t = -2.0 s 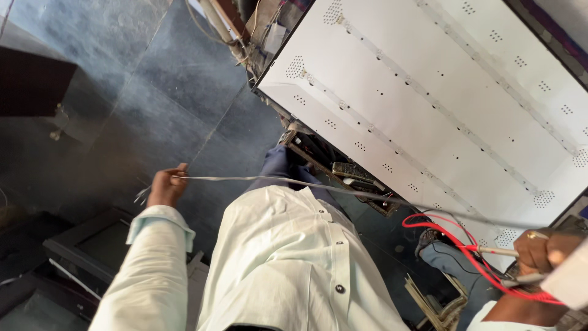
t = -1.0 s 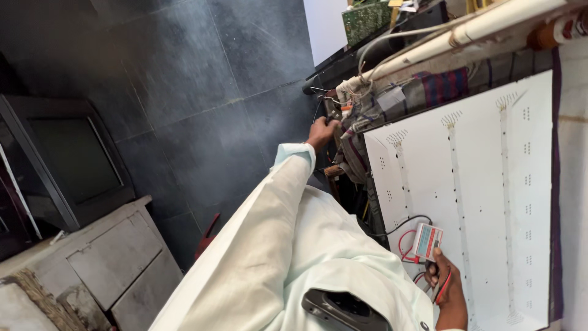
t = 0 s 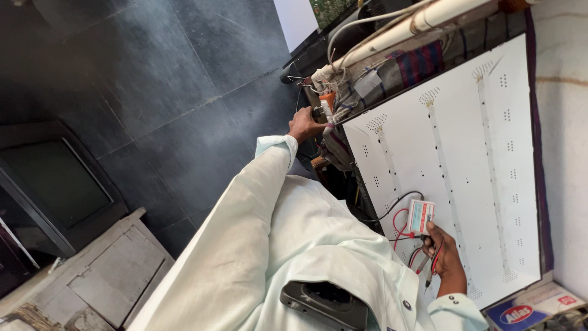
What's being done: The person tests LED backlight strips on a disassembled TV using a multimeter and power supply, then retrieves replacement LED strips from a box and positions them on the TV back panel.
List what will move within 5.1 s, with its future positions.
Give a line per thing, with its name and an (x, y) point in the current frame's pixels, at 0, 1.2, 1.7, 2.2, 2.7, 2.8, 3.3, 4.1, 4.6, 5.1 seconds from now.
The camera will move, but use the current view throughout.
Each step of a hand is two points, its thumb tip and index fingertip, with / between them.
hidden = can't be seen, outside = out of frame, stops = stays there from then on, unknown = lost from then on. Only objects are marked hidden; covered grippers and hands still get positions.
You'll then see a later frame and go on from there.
red-tipped test probe: (424, 264) (493, 262) (450, 200) (413, 179) (451, 187) (445, 182) (400, 162) stops
grey test probe with black lead: (431, 271) (486, 263) (445, 201) (386, 167) (365, 159) (372, 144) stops
power cord with plug: (386, 211) (406, 199) stops
left hand: (332, 126)/(315, 116) (305, 108)/(298, 100) (391, 176)/(399, 160) (381, 166)/(394, 157) (374, 146)/(381, 141) (385, 136)/(390, 131) stops
right hand: (430, 225)/(423, 232) (523, 290)/(497, 265) (475, 233)/(447, 199) (394, 186)/(412, 175) (437, 188)/(451, 184) (437, 178)/(446, 177) (398, 151)/(407, 145) (397, 150)/(407, 142) stops

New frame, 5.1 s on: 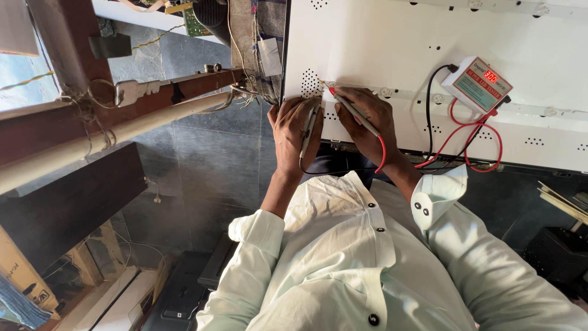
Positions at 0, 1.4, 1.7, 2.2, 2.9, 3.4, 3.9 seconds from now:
red-tipped test probe: (354, 111) (365, 114) stops
left hand: (319, 114)/(318, 99) (331, 113)/(328, 100) (330, 111)/(327, 99) stops
right hand: (337, 106)/(337, 88) (350, 105)/(350, 88) (352, 105)/(351, 87) (352, 106)/(352, 87) (353, 107)/(354, 87) (350, 107)/(351, 88) (345, 103)/(344, 85)

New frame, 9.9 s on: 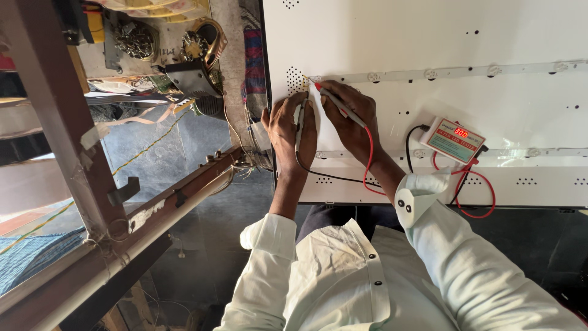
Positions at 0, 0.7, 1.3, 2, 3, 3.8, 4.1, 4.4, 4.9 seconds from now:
red-tipped test probe: (341, 106) (344, 103) (352, 14) (343, 12) (343, 10) (339, 7) (339, 6) (339, 5) (337, 11)
grey test probe with black lead: (300, 126) (300, 124) (299, 37) (306, 34) stops
left hand: (306, 104)/(303, 93) (308, 102)/(305, 92) (304, 23)/outside (313, 10)/outside (311, 10)/outside (312, 9)/outside (312, 7)/outside (313, 10)/outside (314, 6)/outside
right hand: (323, 98)/(321, 82) (327, 95)/(326, 81) (332, 5)/outside (327, 5)/outside (327, 3)/outside outside outside outside (324, 3)/outside

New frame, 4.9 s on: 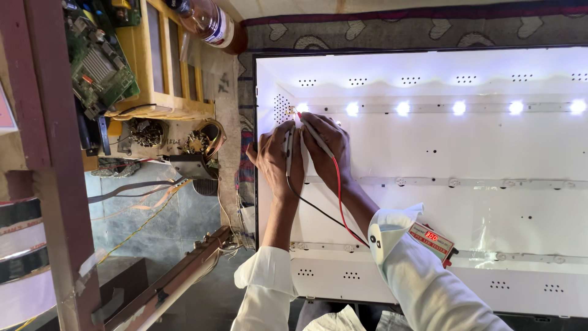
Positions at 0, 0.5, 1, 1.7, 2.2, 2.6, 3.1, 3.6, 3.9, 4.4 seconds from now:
right hand: (305, 130)/(303, 115) (309, 129)/(308, 112) (308, 130)/(307, 114) (307, 129)/(306, 113) (308, 129)/(307, 113) (307, 129)/(307, 112) (306, 131)/(305, 114) (313, 132)/(312, 117) (319, 129)/(319, 115) (313, 127)/(314, 115)

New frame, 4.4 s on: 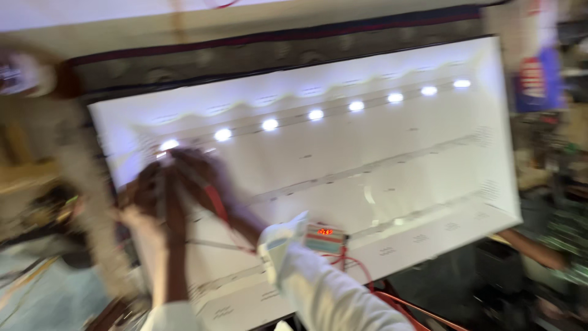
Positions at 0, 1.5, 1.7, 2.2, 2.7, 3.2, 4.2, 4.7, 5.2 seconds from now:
red-tipped test probe: (190, 172) (231, 327) (228, 325) (230, 328) (230, 327) (227, 326) (232, 323) stops
grey test probe with black lead: (162, 195) outside outside outside outside outside outside stops
left hand: (160, 177)/(153, 170) outside/(189, 326) outside/(191, 323) outside/(190, 325) outside/(192, 322) outside/(192, 323) (206, 324)/(199, 317) stops
right hand: (176, 165)/(173, 152) (212, 326)/(206, 310) (211, 325)/(205, 311) (212, 327)/(205, 312) (212, 326)/(206, 310) (211, 324)/(204, 309) (218, 321)/(209, 308) stops

